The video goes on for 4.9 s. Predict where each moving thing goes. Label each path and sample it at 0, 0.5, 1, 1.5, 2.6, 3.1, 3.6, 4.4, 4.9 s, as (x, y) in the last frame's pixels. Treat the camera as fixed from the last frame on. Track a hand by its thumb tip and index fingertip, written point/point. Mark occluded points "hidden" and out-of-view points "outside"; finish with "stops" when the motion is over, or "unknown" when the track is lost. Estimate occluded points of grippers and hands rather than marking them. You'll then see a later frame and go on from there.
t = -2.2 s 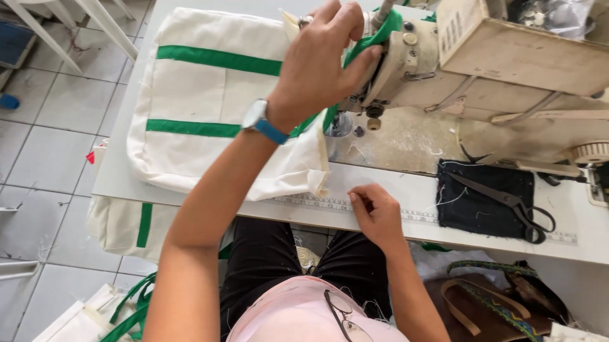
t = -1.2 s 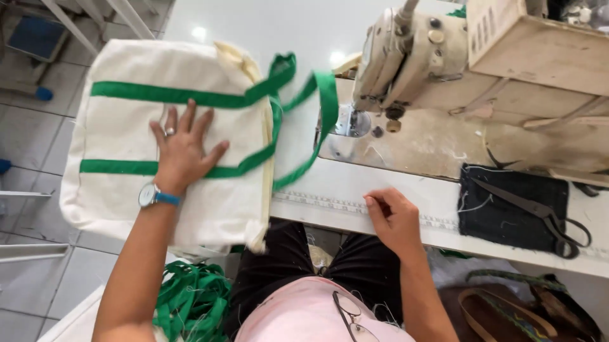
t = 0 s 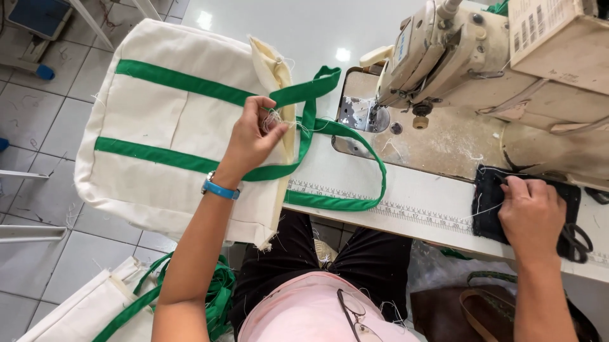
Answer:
cream tote bag with green handles: (186, 128) (185, 136) (181, 140) (175, 137) (185, 132) (175, 130) (217, 136) (247, 155) (248, 159)
black scissors: (552, 217) (390, 176) (345, 147) (345, 159) (547, 214) stops
left hand: (282, 121)/(273, 107) (264, 123)/(263, 124) (266, 134)/(265, 135) (271, 139)/(270, 139) (269, 131)/(269, 131) (11, 136)/outside (271, 139)/(272, 117) (322, 186)/(327, 164) (356, 211)/(349, 181)
right hand: (511, 187)/(510, 184) (335, 156)/(341, 149) (283, 134)/(294, 133) (282, 142)/(294, 143) (436, 187)/(432, 173) (329, 218)/(318, 186) (363, 237)/(352, 223) (379, 182)/(383, 166) (364, 189)/(361, 174)

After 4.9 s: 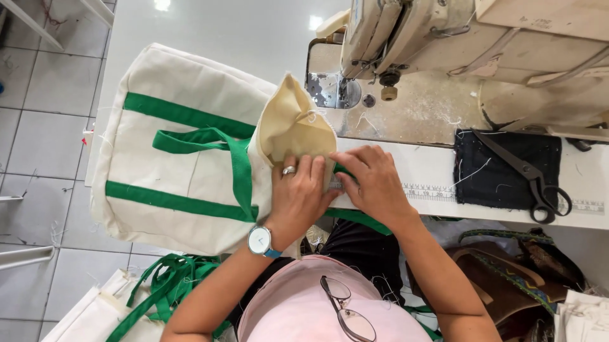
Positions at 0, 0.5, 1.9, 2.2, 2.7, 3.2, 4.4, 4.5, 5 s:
cream tote bag with green handles: (209, 157) (213, 153) (204, 151) (202, 149) (199, 148) (212, 138) (225, 146) (226, 143) (226, 148)
black scissors: (528, 173) (528, 173) (528, 173) (528, 173) (528, 173) (528, 173) (521, 177) (515, 174) (410, 136)
left hand: (335, 195)/(322, 165) (375, 251)/(363, 249) (298, 165)/(305, 160) (294, 164)/(299, 157) (290, 172)/(295, 161) (305, 152)/(309, 138) (330, 99)/(336, 100) (337, 104)/(331, 105) (336, 117)/(330, 122)
right hand: (339, 172)/(333, 156) (345, 169)/(333, 156) (312, 186)/(312, 176) (323, 166)/(317, 152) (405, 160)/(403, 161) (475, 233)/(480, 226) (497, 159)/(495, 144) (481, 156)/(481, 145) (350, 123)/(359, 123)

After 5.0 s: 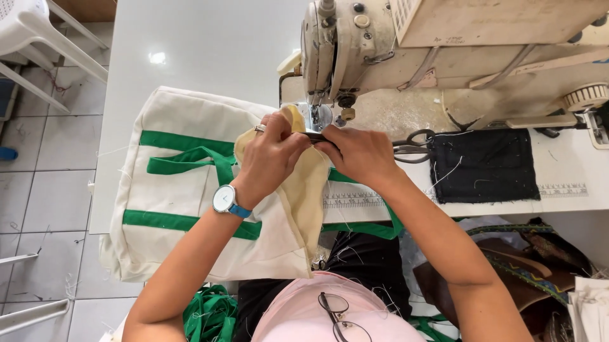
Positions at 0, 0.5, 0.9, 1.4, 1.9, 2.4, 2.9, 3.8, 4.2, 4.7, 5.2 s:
cream tote bag with green handles: (214, 182) (216, 181) (218, 178) (212, 179) (214, 175) (221, 169) (232, 154) (232, 154) (233, 152) (237, 152) (240, 153)
black scissors: (376, 147) (484, 164) (492, 159) stops
left hand: (308, 141)/(303, 145) (329, 241)/(328, 233) (313, 194)/(305, 183) (287, 181)/(289, 167) (300, 171)/(310, 170) (295, 160)/(292, 149) (296, 133)/(302, 116) (294, 130)/(299, 116) (292, 123)/(302, 114) (291, 121)/(302, 111) (299, 125)/(307, 120)
right hand: (322, 144)/(331, 142) (435, 151)/(427, 137) (370, 186)/(357, 180) (340, 184)/(327, 179) (319, 188)/(310, 181) (320, 170)/(308, 155) (331, 148)/(317, 129) (359, 123)/(362, 117) (473, 115)/(475, 116) (502, 132)/(504, 126) (462, 149)/(478, 131)

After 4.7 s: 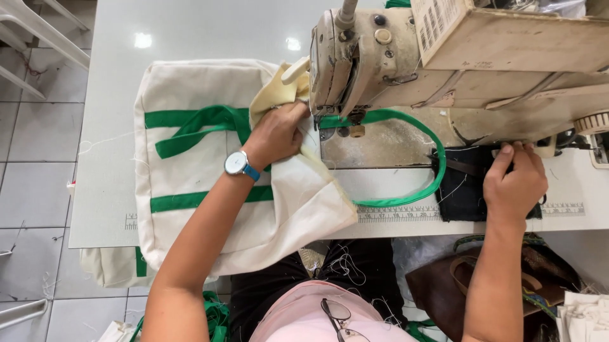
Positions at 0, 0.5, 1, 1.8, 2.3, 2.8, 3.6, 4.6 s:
cream tote bag with green handles: (233, 161) (236, 163) (238, 164) (237, 161) (235, 161) (235, 162) (228, 151) (228, 82)
left hand: (292, 128)/(303, 118) (300, 133)/(308, 128) (267, 248)/(275, 245) (323, 212)/(330, 186) (314, 208)/(331, 202) (298, 207)/(308, 212) (317, 200)/(317, 193) (305, 127)/(306, 116)
right hand: (509, 150)/(511, 143) (473, 171)/(491, 153) (357, 209)/(345, 205) (342, 215)/(344, 218) (367, 300)/(372, 295) (341, 221)/(332, 211) (336, 211)/(323, 201) (335, 147)/(317, 133)

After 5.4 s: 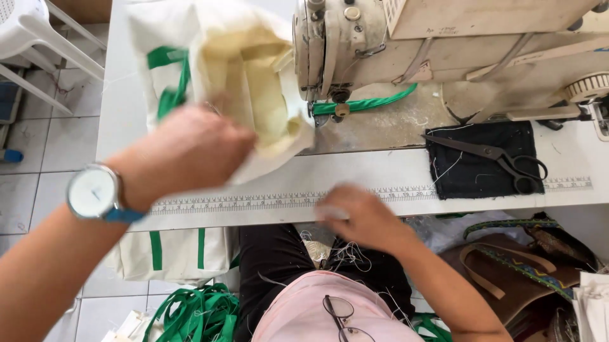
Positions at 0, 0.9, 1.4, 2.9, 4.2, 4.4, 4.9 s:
cream tote bag with green handles: (224, 85) (220, 123) (198, 83) (197, 149) (200, 154) (197, 155) (197, 161)
left hand: (241, 143)/(232, 159) (305, 195)/(307, 188) (203, 82)/(185, 52) (247, 198)/(255, 186) (239, 240)/(249, 225) (245, 245)/(248, 233) (283, 242)/(273, 236)
right hand: (321, 219)/(320, 214) (317, 188)/(320, 189) (269, 176)/(278, 172) (294, 203)/(282, 202) (269, 194)/(271, 177) (274, 205)/(260, 184) (281, 231)/(279, 228)

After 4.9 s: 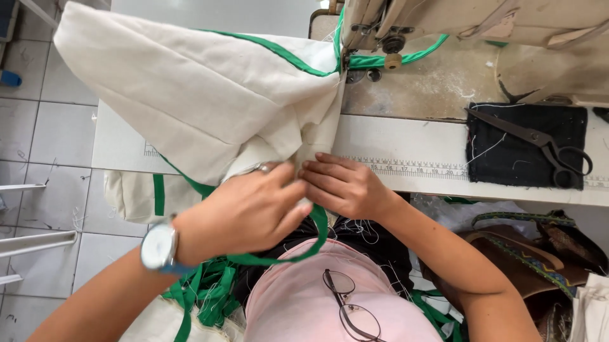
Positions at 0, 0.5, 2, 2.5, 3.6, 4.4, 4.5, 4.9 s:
cream tote bag with green handles: (219, 100) (211, 89) (211, 52) (213, 14) (230, 112) (238, 100) (237, 103) (234, 103)
left hand: (305, 203)/(292, 196) (323, 99)/(310, 77) (331, 112)/(342, 79) (329, 75)/(332, 53) (304, 234)/(277, 231) (318, 123)/(352, 100) (315, 142)/(348, 113) (315, 130)/(334, 122)
right hand: (304, 190)/(301, 187) (331, 189)/(321, 187) (330, 144)/(323, 143) (337, 107)/(326, 106) (331, 108)/(329, 91) (353, 127)/(346, 123) (361, 126)/(356, 123) (401, 103)/(377, 104)

